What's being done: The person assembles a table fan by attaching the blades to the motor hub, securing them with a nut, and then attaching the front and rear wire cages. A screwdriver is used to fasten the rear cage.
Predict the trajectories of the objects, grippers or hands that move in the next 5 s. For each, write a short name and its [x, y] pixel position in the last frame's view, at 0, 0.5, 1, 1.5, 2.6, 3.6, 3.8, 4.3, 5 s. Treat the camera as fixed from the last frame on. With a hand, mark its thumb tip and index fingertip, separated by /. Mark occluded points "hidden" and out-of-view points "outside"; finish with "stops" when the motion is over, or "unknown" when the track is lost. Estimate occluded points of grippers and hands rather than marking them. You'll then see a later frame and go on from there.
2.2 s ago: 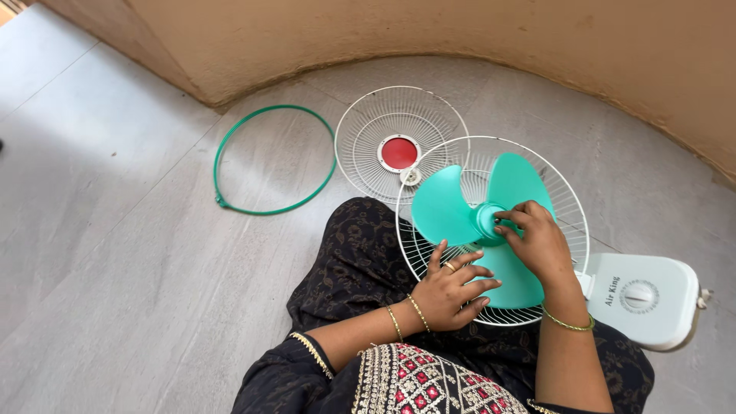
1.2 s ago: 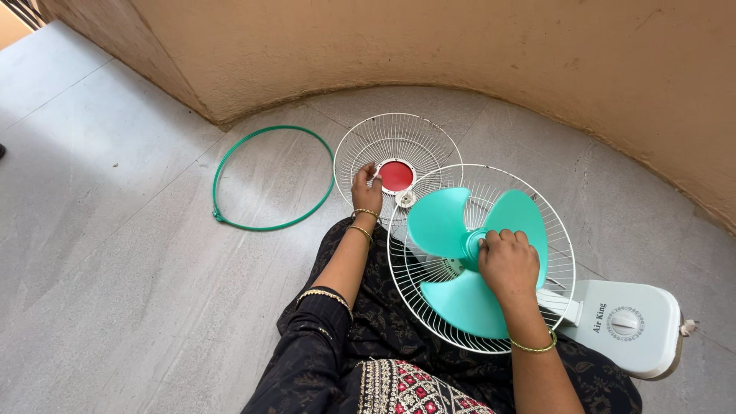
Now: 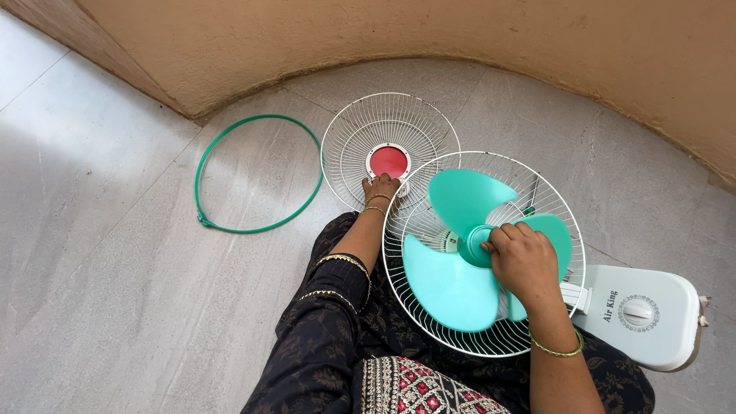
white blade nut: [401, 189] [398, 180] [395, 171] [400, 160] [490, 237] [484, 237] stops
left hand: [392, 199]/[397, 187] [395, 196]/[395, 187] [389, 178]/[387, 175] [388, 176]/[390, 173] [472, 225]/[474, 206] [462, 234]/[472, 224] stops
right hand: [485, 244]/[496, 246] [484, 239]/[497, 249] [480, 239]/[500, 255] [496, 229]/[507, 237] [482, 260]/[484, 227] [480, 249]/[500, 238] [491, 252]/[494, 226] [482, 256]/[498, 227] [482, 255]/[500, 236]

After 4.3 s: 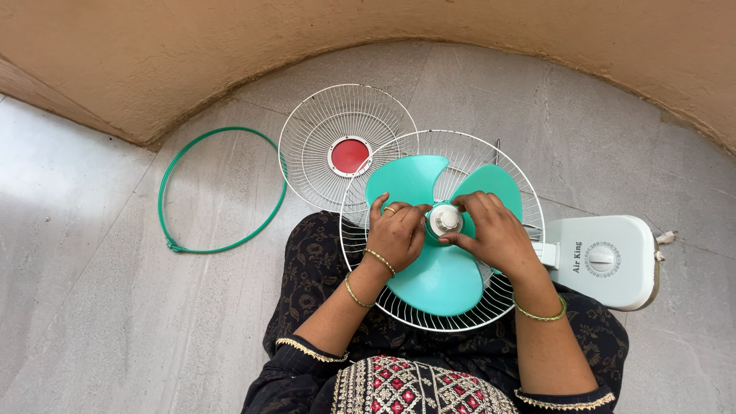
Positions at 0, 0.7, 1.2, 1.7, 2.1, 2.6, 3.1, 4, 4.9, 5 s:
right hand: [443, 242]/[455, 209] [445, 239]/[460, 216] [436, 238]/[457, 208] [432, 246]/[447, 196] [457, 230]/[466, 205] [435, 229]/[452, 210] [435, 232]/[445, 209] [443, 233]/[438, 206] [439, 233]/[437, 209] [444, 234]/[431, 214]

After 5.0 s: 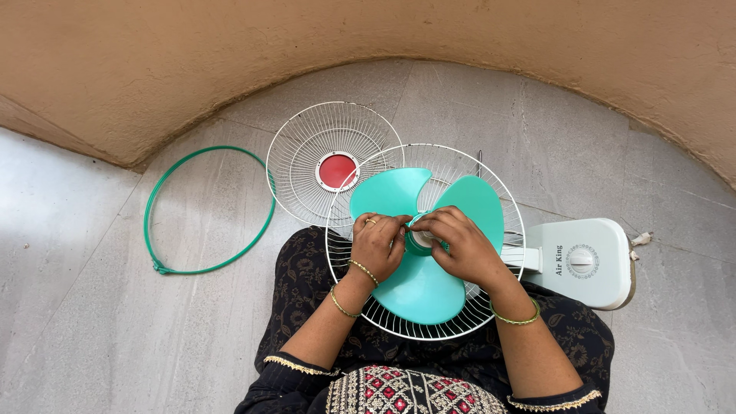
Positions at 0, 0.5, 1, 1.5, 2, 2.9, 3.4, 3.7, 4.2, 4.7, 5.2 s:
teal three-blade fan propeller: [422, 236] [423, 236] [422, 236] [421, 234] [421, 234] [423, 234] [414, 235] [411, 230] [415, 227] [415, 225] [414, 220]
left hand: [401, 228]/[409, 220] [401, 229]/[409, 220] [400, 228]/[409, 219] [398, 228]/[402, 204] [399, 230]/[404, 204] [399, 227]/[404, 202] [435, 248]/[418, 227] [430, 253]/[412, 222] [437, 229]/[409, 225] [418, 214]/[411, 219] [435, 225]/[405, 216]
right hand: [429, 245]/[415, 225] [423, 243]/[427, 218] [427, 248]/[416, 228] [429, 244]/[422, 223] [429, 241]/[429, 217] [437, 234]/[441, 211] [463, 196]/[477, 183] [469, 191]/[483, 195] [474, 190]/[491, 195] stops

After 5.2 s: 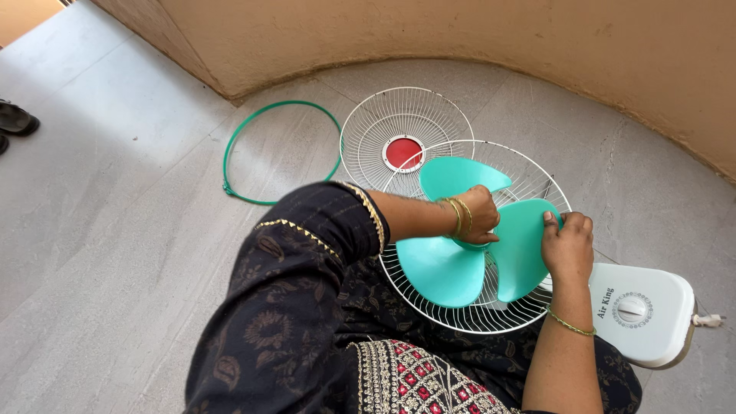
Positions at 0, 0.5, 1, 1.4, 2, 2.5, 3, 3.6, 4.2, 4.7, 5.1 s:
teal three-blade fan propeller: [475, 228] [477, 232] [493, 235] [498, 234] [490, 231] [509, 209] [621, 170] [539, 184] [487, 176] [499, 176] [503, 179]
white blade nut: hidden hidden [499, 231] [500, 227] [493, 224] [513, 203] [625, 169] [535, 182] [480, 176] [494, 175] [498, 177]
white fan body with rear cage: [546, 283] [546, 283] [546, 283] [594, 283] [582, 277] [581, 273] [626, 274] [591, 263] [540, 235] [547, 246] [549, 251]
left hand: [495, 238]/[468, 221] [481, 223]/[473, 224] [505, 215]/[476, 221] [430, 232]/[399, 198] [426, 248]/[421, 240] [430, 219]/[430, 203] [512, 167]/[504, 145] [454, 225]/[457, 204] [424, 221]/[423, 197] [431, 218]/[431, 197] [426, 197]/[429, 189]
right hand: [548, 215]/[563, 223] [548, 210]/[565, 217] [559, 217]/[583, 209] [584, 234]/[598, 235] [580, 225]/[567, 239] [607, 224]/[588, 226] [706, 248]/[683, 243] [632, 227]/[628, 223] [552, 219]/[567, 210] [566, 221]/[580, 212] [572, 219]/[584, 216]

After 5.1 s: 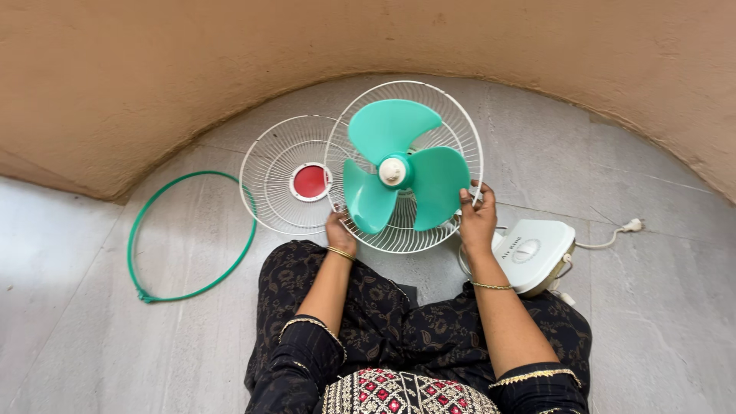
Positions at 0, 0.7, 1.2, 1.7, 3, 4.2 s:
teal three-blade fan propeller: [397, 171] [385, 169] [394, 146] [405, 130] [394, 109] [397, 111]
white blade nut: [392, 171] [379, 171] [391, 143] [403, 124] [392, 101] [396, 102]
white fan body with rear cage: [455, 223] [441, 211] [443, 209] [446, 203] [411, 179] [402, 182]
left hand: [340, 211]/[341, 201] [365, 222]/[332, 223] [341, 192]/[323, 182] [334, 165]/[319, 156] [378, 251]/[381, 228] [386, 257]/[382, 233]
right hand: [461, 189]/[471, 181] [453, 187]/[460, 180] [545, 215]/[562, 212] [526, 221]/[520, 230] [450, 246]/[430, 223] [434, 253]/[440, 228]

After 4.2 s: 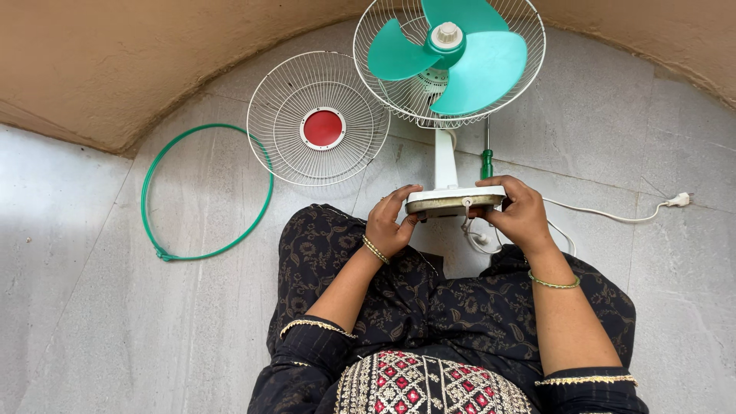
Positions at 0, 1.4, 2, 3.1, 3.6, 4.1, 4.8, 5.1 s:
teal three-blade fan propeller: [446, 46] [438, 38] [432, 41] [437, 39] [442, 33] [441, 30] [454, 47] [449, 53]
white blade nut: [446, 34] [438, 27] [431, 32] [437, 26] [443, 22] [442, 20] [455, 36] [450, 44]
white fan body with rear cage: [444, 131] [421, 122] [416, 123] [420, 125] [425, 122] [425, 121] [423, 134] [413, 139]
left hand: [419, 213]/[417, 187] [407, 193]/[349, 169] [437, 190]/[365, 159] [399, 193]/[370, 158] [399, 197]/[389, 168] [409, 198]/[403, 170] [360, 196]/[354, 164] [317, 181]/[321, 144]
right hand: [473, 211]/[481, 185] [441, 185]/[440, 168] [436, 190]/[425, 164] [434, 211]/[442, 170] [439, 205]/[450, 174] [441, 205]/[453, 175] [409, 217]/[424, 188] [399, 210]/[394, 186]

